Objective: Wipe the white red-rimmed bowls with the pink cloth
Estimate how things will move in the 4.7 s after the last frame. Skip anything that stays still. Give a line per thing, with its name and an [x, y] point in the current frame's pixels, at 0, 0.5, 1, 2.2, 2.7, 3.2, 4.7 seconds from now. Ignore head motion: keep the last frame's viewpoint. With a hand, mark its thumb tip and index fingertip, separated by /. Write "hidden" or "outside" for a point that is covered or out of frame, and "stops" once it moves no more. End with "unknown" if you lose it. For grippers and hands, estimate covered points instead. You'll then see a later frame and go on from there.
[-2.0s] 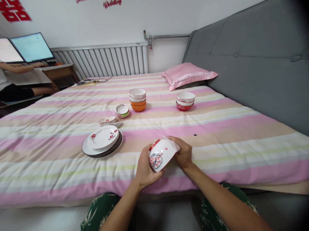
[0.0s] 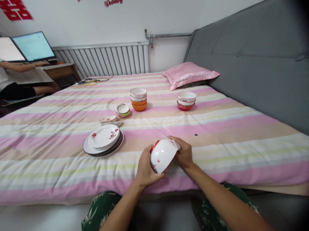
white bowl with red base and floral print: [163, 155] [163, 154] [163, 154] [157, 149] [154, 148] [151, 145] [155, 149]
pale pink cloth: [176, 144] [175, 146] [175, 145] [171, 142] [171, 141] hidden [157, 149]
left hand: [163, 169]/[155, 146] [166, 167]/[155, 143] [164, 167]/[156, 143] [161, 161]/[150, 142] [157, 158]/[145, 143] [154, 155]/[141, 140] [163, 160]/[151, 141]

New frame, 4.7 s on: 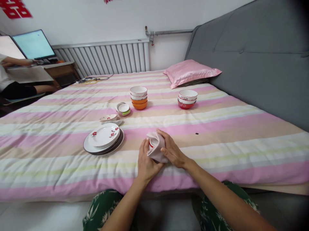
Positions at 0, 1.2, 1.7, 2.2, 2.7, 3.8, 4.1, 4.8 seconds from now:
pale pink cloth: [157, 148] [157, 141] [155, 140] [147, 144] [161, 150] [172, 156] [175, 164] [130, 141]
left hand: [163, 159]/[151, 140] [168, 156]/[168, 141] [157, 144]/[157, 135] [153, 150]/[145, 138] [167, 164]/[165, 150] [176, 168]/[181, 159] [177, 174]/[182, 164] [132, 143]/[134, 136]
right hand: [161, 149]/[158, 132] [169, 136]/[166, 132] [167, 138]/[162, 134] [166, 138]/[162, 134] [168, 138]/[162, 135] [173, 133]/[164, 135] stops

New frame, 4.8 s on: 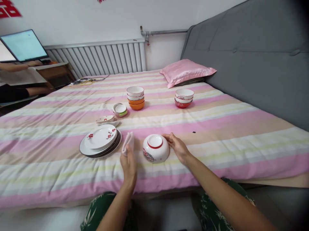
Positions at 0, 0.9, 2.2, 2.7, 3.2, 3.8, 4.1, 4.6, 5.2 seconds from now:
white bowl with red base and floral print: [156, 148] [156, 149] [158, 153] [157, 151] [159, 149] [159, 156] [159, 155] [159, 150] [162, 147]
pale pink cloth: [127, 142] [142, 140] [145, 141] [145, 141] [145, 145] [147, 142] [146, 142] [148, 143] [151, 145]
left hand: [129, 144]/[131, 137] [146, 142]/[148, 134] [147, 141]/[152, 135] [147, 143]/[151, 136] [152, 149]/[149, 138] [148, 144]/[153, 136] [146, 144]/[152, 137] unknown
right hand: [171, 133]/[163, 135] [157, 146]/[158, 132] [156, 156]/[152, 139] [153, 153]/[162, 138] [155, 151]/[157, 137] [157, 161]/[154, 143] [157, 158]/[155, 142] [156, 151]/[157, 138] [158, 143]/[161, 135]

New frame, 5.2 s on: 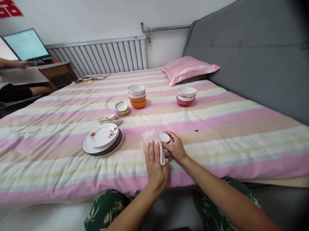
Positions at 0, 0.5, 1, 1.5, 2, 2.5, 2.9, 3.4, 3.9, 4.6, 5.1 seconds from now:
white bowl with red base and floral print: [164, 145] [165, 145] [165, 148] [164, 149] [162, 154] [161, 153] [162, 151] [161, 150] stops
pale pink cloth: [153, 143] [165, 143] [162, 140] [154, 143] [150, 141] stops
left hand: [166, 158]/[158, 143] [176, 164]/[176, 149] [172, 159]/[170, 143] [158, 150]/[156, 137] [151, 143]/[155, 134] [150, 143]/[155, 135] [151, 144]/[153, 135] [152, 143]/[152, 133] [150, 142]/[154, 134] [151, 144]/[151, 134] [151, 144]/[151, 134]
right hand: [160, 142]/[163, 133] [170, 134]/[168, 130] [166, 138]/[166, 131] [160, 150]/[161, 136] [159, 157]/[158, 141] [156, 154]/[164, 141] [158, 151]/[161, 137] [158, 150]/[164, 136] [154, 158]/[164, 137] [165, 164]/[158, 136] [155, 160]/[162, 137]

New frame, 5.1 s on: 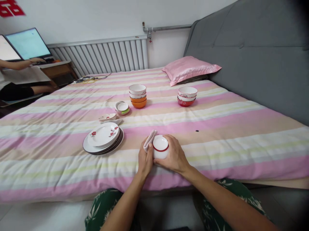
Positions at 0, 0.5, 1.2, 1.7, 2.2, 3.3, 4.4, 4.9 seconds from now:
white bowl with red base and floral print: [161, 148] [162, 149] [163, 150] [163, 150] [158, 146] [155, 144] [159, 145] [160, 139]
pale pink cloth: [150, 139] [150, 139] [150, 139] [148, 139] [142, 135] [164, 144] [144, 136] [144, 136]
left hand: [152, 143]/[152, 134] [150, 142]/[154, 133] [151, 143]/[152, 134] [149, 143]/[153, 135] [142, 141]/[149, 130] [174, 168]/[173, 150] [147, 139]/[149, 129] [147, 141]/[148, 131]
right hand: [155, 160]/[162, 136] [162, 164]/[159, 136] [169, 136]/[174, 148] [170, 138]/[165, 138] [165, 147]/[159, 138] [163, 160]/[157, 156] [163, 153]/[158, 149] [167, 141]/[163, 137]

